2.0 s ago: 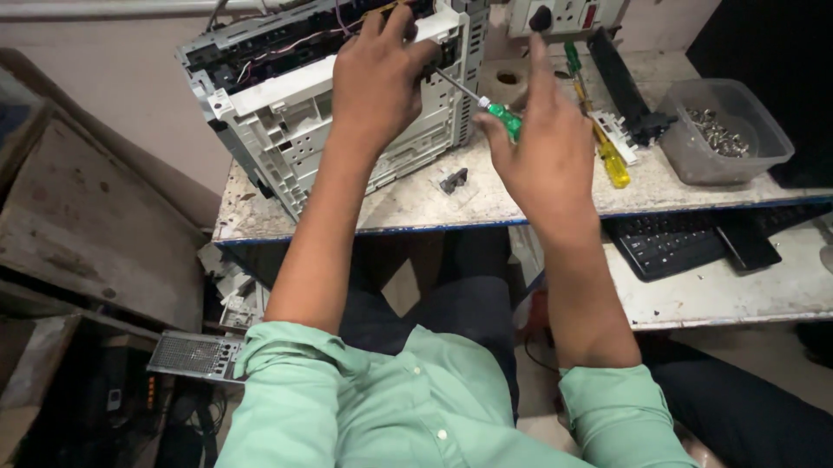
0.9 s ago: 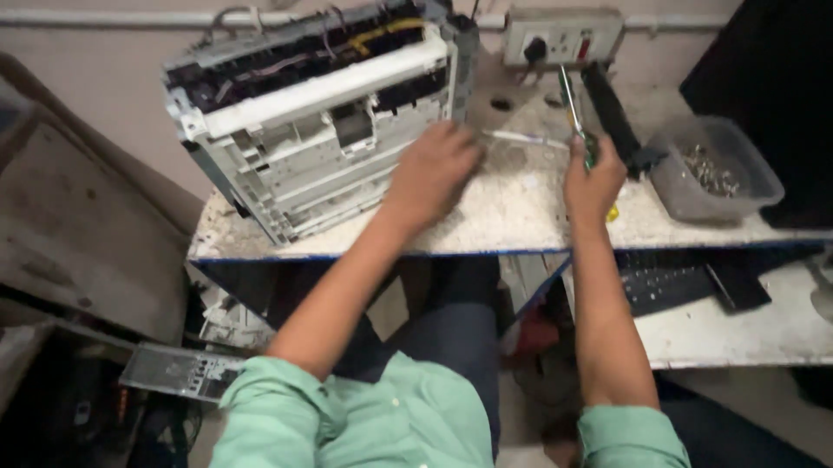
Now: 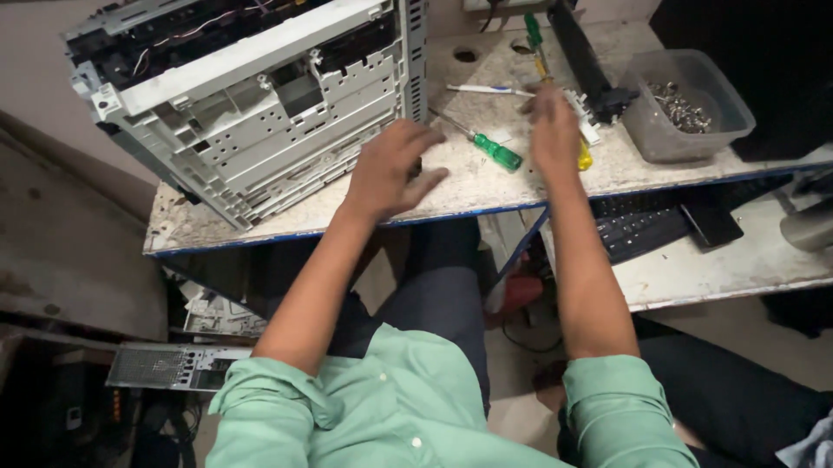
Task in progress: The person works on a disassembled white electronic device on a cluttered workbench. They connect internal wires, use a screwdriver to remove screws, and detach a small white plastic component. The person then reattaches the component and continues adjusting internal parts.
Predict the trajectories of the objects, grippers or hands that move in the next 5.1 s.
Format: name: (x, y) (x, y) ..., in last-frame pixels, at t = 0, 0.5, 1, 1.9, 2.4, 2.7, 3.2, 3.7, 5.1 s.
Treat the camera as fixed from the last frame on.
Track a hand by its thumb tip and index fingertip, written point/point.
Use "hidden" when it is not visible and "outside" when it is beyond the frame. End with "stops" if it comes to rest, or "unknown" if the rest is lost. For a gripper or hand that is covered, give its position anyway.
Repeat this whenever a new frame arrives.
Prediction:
long green-handled screwdriver: (539, 48) (539, 48) (539, 48) (544, 51) (539, 52) (543, 16) (542, 56) (528, 28) (565, 86)
left hand: (448, 172)/(442, 138) (433, 157)/(436, 147) (438, 157)/(439, 157) (466, 163)/(455, 162) (460, 160)/(452, 159) (458, 158)/(452, 157) (438, 135)/(441, 123) (443, 133)/(446, 128) (423, 149)/(431, 141)
right hand: (533, 85)/(526, 79) (578, 90)/(583, 95) (561, 113)/(565, 107) (538, 69)/(551, 60) (540, 41)/(545, 37) (556, 5)/(542, 12) (481, 41)/(472, 33) (450, 20)/(444, 15) (496, 142)/(505, 123)

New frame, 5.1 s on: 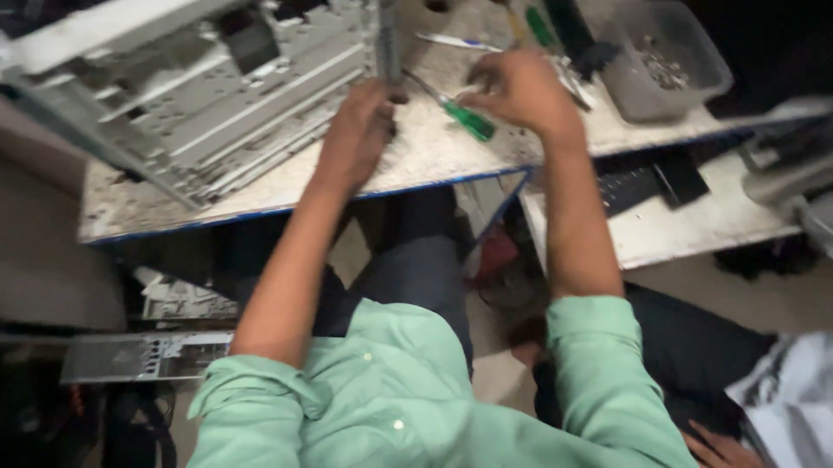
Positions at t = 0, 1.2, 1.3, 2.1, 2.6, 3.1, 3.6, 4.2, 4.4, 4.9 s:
short green-handled screwdriver: (452, 109) (501, 85) (494, 96) stops
small grey-white plastic lever piece: hidden hidden hidden hidden outside (365, 284) (365, 284) (365, 284) (374, 274) (388, 6)
left hand: (393, 111)/(400, 102) (396, 134)/(399, 123) (397, 134)/(400, 119) (412, 115)/(403, 106) (416, 111)/(406, 100) (395, 121)/(391, 92) (417, 126)/(402, 119) (418, 111)/(405, 102) (410, 105)/(397, 94) (414, 107)/(403, 101)
right hand: (469, 101)/(477, 81) (511, 92)/(516, 80) (534, 66)/(534, 56) (526, 16)/(517, 6) (442, 3)/outside (392, 27)/(394, 11) (423, 55)/(423, 44) (382, 282)/(374, 275) (389, 268)/(382, 262) (420, 34)/(422, 1)

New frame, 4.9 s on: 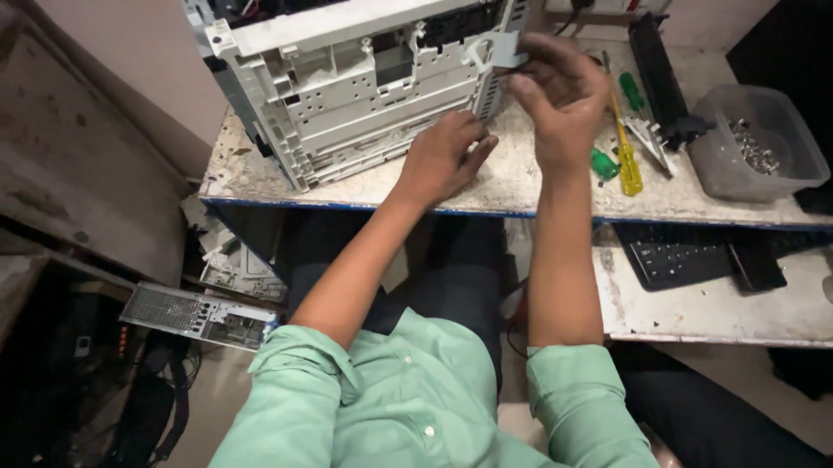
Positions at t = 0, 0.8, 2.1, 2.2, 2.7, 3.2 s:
small grey-white plastic lever piece: (498, 51) (497, 46) (469, 19) (476, 12) (472, 12) (461, 22)
left hand: (493, 142)/(483, 136) (473, 145)/(471, 120) (456, 50)/outside (451, 37)/outside (436, 51)/outside (435, 56)/outside
right hand: (519, 79)/(529, 51) (497, 39)/(506, 45) (492, 20)/(487, 4) (491, 12)/outside (491, 14)/(487, 1) (482, 18)/(480, 10)

